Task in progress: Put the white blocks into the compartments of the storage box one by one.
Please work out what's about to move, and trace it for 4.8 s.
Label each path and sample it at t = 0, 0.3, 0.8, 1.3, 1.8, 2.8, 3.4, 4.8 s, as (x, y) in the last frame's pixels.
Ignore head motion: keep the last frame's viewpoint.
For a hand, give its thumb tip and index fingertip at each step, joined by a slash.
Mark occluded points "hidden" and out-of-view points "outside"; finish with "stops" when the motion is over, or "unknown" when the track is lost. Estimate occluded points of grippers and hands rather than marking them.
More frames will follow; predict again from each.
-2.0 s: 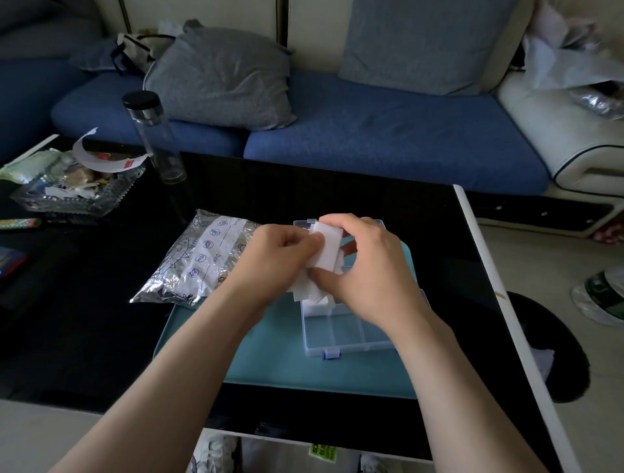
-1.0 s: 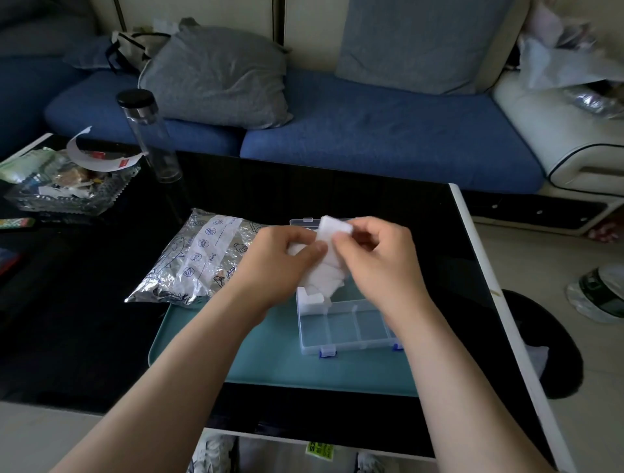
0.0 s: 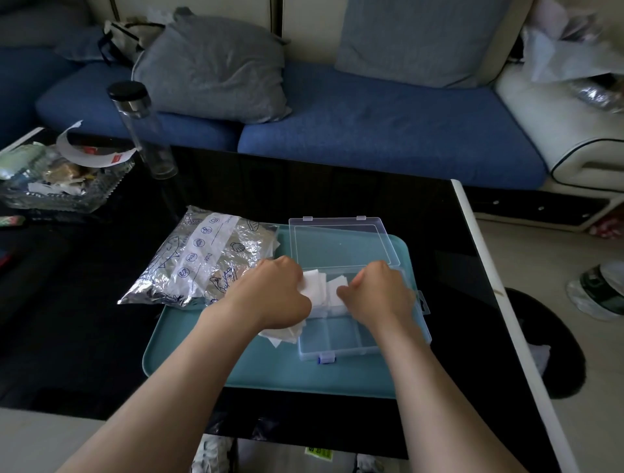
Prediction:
bunch of white square pads: (283, 333) (282, 335) (312, 242) (319, 222) (318, 222) (318, 228) (316, 230) (307, 213)
left hand: (294, 300)/(298, 287) (296, 302)/(302, 284) (304, 237)/(307, 204) (314, 221)/(330, 212) (314, 254)/(329, 217) (308, 261)/(335, 226) (304, 270)/(329, 228) (287, 220)/(299, 202)
right hand: (347, 289)/(356, 294) (360, 291)/(356, 289) (329, 224)/(318, 224) (333, 232)/(344, 211) (333, 227)/(334, 217) (322, 234)/(317, 216) (317, 229)/(312, 222) (326, 233)/(332, 220)

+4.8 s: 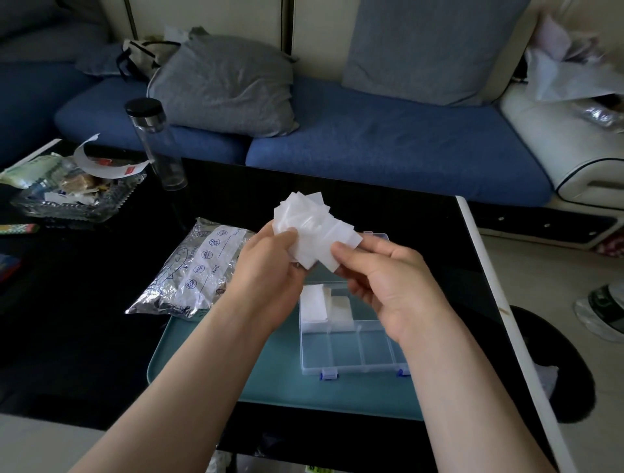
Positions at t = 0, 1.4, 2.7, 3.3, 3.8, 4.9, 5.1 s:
bunch of white square pads: (313, 229) (317, 226) (324, 226) (323, 230) (328, 228) (331, 233) (325, 231)
left hand: (294, 235)/(306, 218) (308, 244)/(313, 222) (314, 238)/(323, 221) (311, 231)/(323, 224) (314, 229)/(326, 224) (319, 249)/(334, 229) (309, 248)/(324, 228)
right hand: (332, 249)/(337, 236) (339, 242)/(337, 233) (336, 238)/(346, 223) (336, 243)/(347, 237) (343, 237)/(351, 226) (347, 239)/(356, 226) (349, 238)/(350, 225)

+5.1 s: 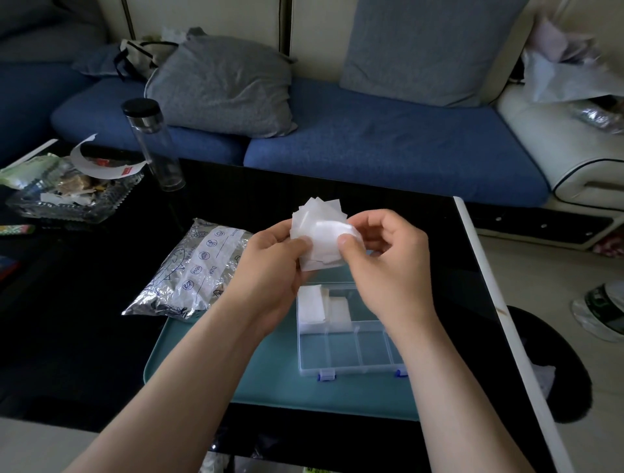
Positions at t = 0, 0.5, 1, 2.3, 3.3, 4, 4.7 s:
bunch of white square pads: (323, 232) (329, 248) (330, 248) (324, 289) (314, 274) (290, 257) (291, 260)
white square block: hidden hidden hidden hidden (365, 287) (340, 310) (335, 313)
left hand: (307, 249)/(322, 228) (312, 246)/(316, 231) (316, 259)/(327, 230) (321, 269)/(324, 292) (298, 277)/(314, 270) (303, 329)/(293, 275) (298, 324)/(292, 275)
right hand: (347, 239)/(348, 226) (347, 246)/(347, 215) (332, 250)/(341, 208) (308, 298)/(318, 250) (370, 283)/(362, 267) (347, 299)/(358, 283) (355, 302)/(354, 292)

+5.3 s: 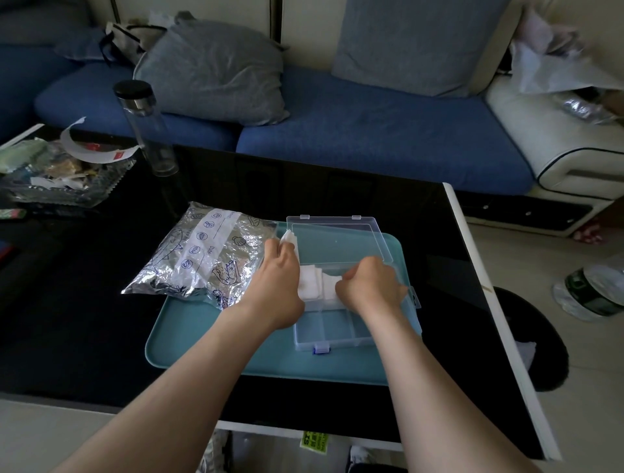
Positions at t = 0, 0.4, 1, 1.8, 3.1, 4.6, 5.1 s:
bunch of white square pads: (290, 241) (288, 226) (328, 236) (334, 248) (335, 221) (303, 233) (318, 212)
left hand: (294, 302)/(291, 257) (309, 284)/(291, 236) (318, 249)/(300, 235) (334, 250)/(347, 247) (335, 225)/(352, 222) (287, 247)/(319, 232) (317, 203)/(326, 222)
right hand: (350, 286)/(349, 279) (344, 292)/(343, 301) (339, 234)/(348, 217) (364, 238)/(367, 236) (364, 207)/(366, 210) (367, 209)/(359, 196) (335, 223)/(339, 200)

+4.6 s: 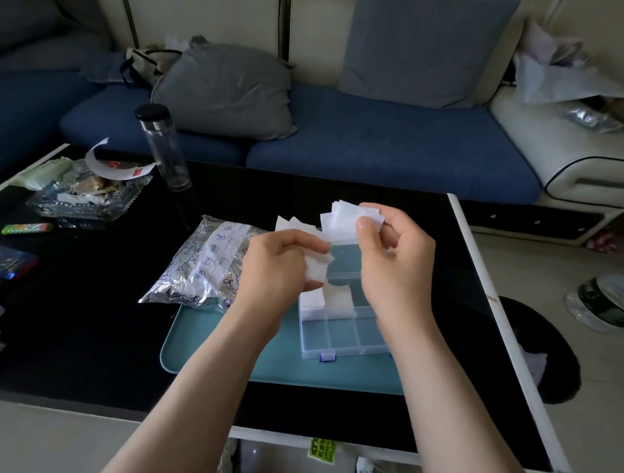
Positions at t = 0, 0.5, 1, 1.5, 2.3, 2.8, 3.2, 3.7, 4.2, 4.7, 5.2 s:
bunch of white square pads: (308, 246) (322, 225) (330, 248) (328, 255) (318, 247) (324, 242) (321, 247) (335, 243) (343, 242) stops
left hand: (293, 259)/(324, 245) (321, 217)/(330, 235) (326, 248)/(321, 273) (344, 246)/(340, 268) (317, 237)/(313, 259) (323, 238)/(315, 262) (315, 257)/(316, 218) (337, 265)/(340, 240) (333, 271)/(352, 244) (351, 270)/(352, 250) (331, 256)/(352, 245)
right hand: (368, 223)/(360, 210) (338, 236)/(341, 214) (317, 279)/(329, 215) (322, 278)/(319, 225) (342, 255)/(337, 236) (336, 248)/(334, 244) (385, 238)/(374, 234) (353, 245)/(352, 231) (345, 242)/(352, 236) (347, 245)/(345, 235) (357, 241)/(355, 227)

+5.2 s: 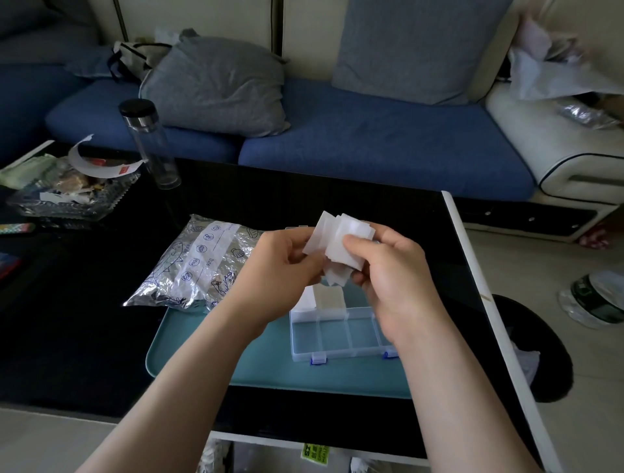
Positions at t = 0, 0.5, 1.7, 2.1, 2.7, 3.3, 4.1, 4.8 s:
left hand: (321, 258)/(342, 246) (315, 248)/(336, 243) (311, 251)/(329, 240) (320, 264)/(344, 248) (324, 256)/(334, 241) (329, 259)/(337, 238) (317, 260)/(327, 236) (320, 266)/(333, 236)
right hand: (347, 242)/(346, 227) (347, 241)/(342, 224) (349, 235)/(354, 231) (338, 241)/(344, 235) (351, 235)/(335, 224) (345, 234)/(355, 211) (347, 232)/(351, 217) (346, 234)/(351, 216)

